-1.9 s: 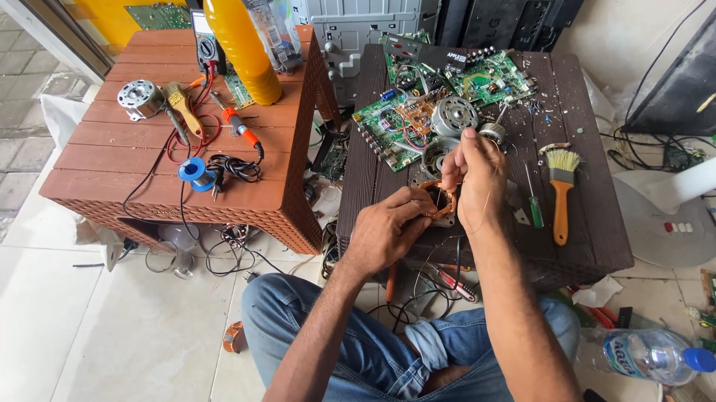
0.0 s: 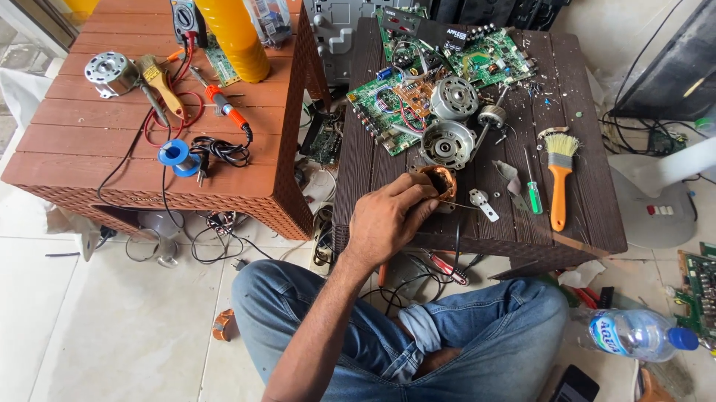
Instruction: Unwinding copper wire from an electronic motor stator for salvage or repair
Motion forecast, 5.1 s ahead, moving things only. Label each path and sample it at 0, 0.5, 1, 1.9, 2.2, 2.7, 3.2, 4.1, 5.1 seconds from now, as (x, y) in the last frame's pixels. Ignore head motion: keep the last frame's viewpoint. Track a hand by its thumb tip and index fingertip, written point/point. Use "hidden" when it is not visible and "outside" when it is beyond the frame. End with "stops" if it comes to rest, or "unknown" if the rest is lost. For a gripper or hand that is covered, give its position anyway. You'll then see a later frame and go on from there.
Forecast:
copper wire strand: hidden (484, 237) (474, 244) (483, 256) (475, 266) (470, 228) (455, 226) (452, 226) (445, 217)
left hand: (433, 203)/(432, 200) (429, 207)/(430, 194) (414, 231)/(404, 178) (458, 282)/(459, 255) (454, 255)/(452, 232) (440, 211)/(439, 197) (440, 210)/(438, 196) (439, 210)/(437, 197) (432, 198)/(437, 185)

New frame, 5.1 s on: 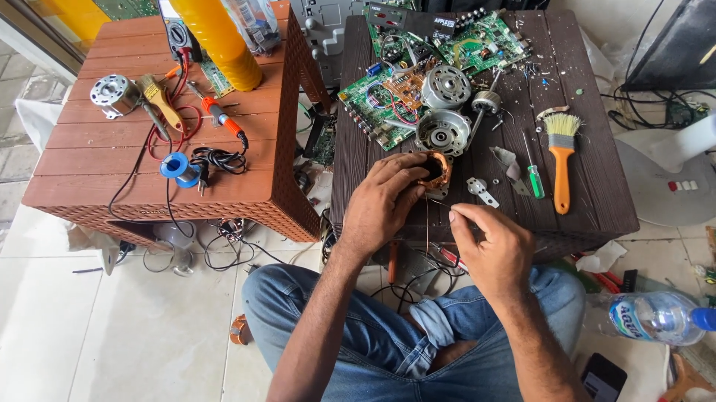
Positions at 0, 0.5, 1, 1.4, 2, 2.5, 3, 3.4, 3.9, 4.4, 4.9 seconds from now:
copper-wound motor stator: (432, 173) (431, 173) (430, 173) (430, 173) (418, 151) (419, 138) (417, 138) (409, 138) (405, 138) (406, 137) (420, 136)
copper wire strand: (440, 205) (443, 210) (443, 209) (436, 199) (427, 178) (427, 167) (425, 167) (428, 172) (427, 172) (422, 166) (425, 162)
left hand: (424, 187)/(428, 174) (432, 197)/(426, 177) (433, 199)/(426, 177) (433, 193)/(425, 177) (423, 172)/(415, 155) (419, 162)/(417, 140) (402, 160)/(416, 135) (390, 154)/(415, 133) (383, 155)/(397, 116) (393, 160)/(399, 123) (412, 134)/(402, 144)
right hand: (454, 214)/(453, 211) (464, 209)/(462, 211) (461, 213)/(461, 213) (442, 205)/(440, 209) (440, 181)/(438, 186) (437, 178)/(435, 179) (437, 182)/(434, 182) (442, 168)/(439, 169) (440, 163)/(439, 163) (435, 161)/(438, 164) (427, 166)/(435, 167)

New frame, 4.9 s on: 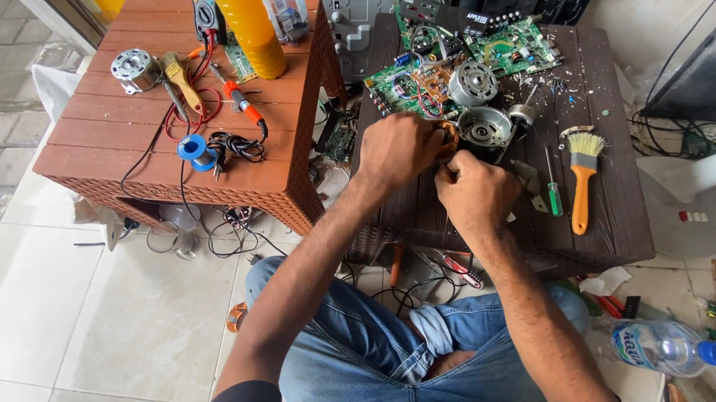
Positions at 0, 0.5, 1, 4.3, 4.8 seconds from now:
left hand: (435, 138)/(424, 147) (439, 145)/(430, 142) (442, 148)/(435, 152) (435, 147)/(450, 148) (438, 156)/(445, 154)

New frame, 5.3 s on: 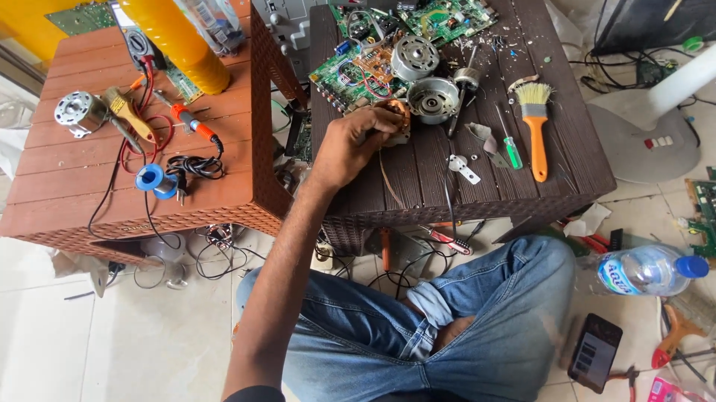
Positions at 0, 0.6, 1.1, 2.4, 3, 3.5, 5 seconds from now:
copper wire strand: hidden (413, 159) (413, 161) (409, 151) (416, 153) (411, 146) (401, 144)
left hand: (391, 139)/(396, 131) (393, 136)/(397, 131) (393, 137)/(398, 132) (393, 137)/(399, 132) (391, 137)/(396, 132) (389, 138)/(394, 133) (383, 147)/(400, 97)

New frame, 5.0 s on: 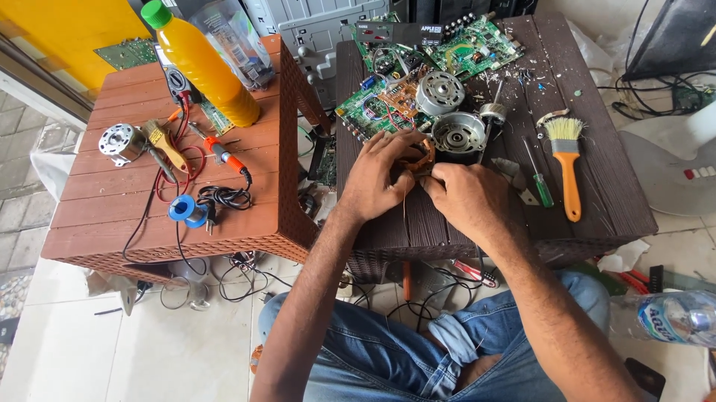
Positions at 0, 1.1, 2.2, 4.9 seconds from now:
copper wire strand: (423, 176) (419, 175) (430, 193) hidden
left hand: (404, 180)/(421, 131) (407, 180)/(417, 130) (410, 175)/(412, 122) (416, 178)/(425, 153)
right hand: (426, 180)/(443, 200) (423, 182)/(437, 197) (423, 159)/(424, 146) unknown

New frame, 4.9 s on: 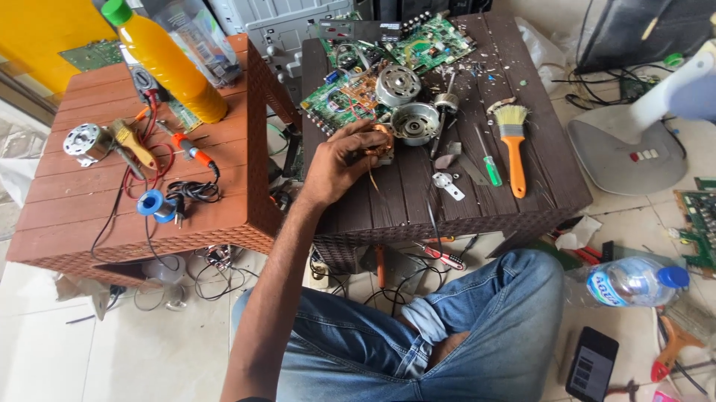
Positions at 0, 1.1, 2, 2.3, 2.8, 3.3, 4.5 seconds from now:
copper wire strand: hidden (372, 189) (365, 177) (407, 157) (390, 168) (388, 169) (386, 160)

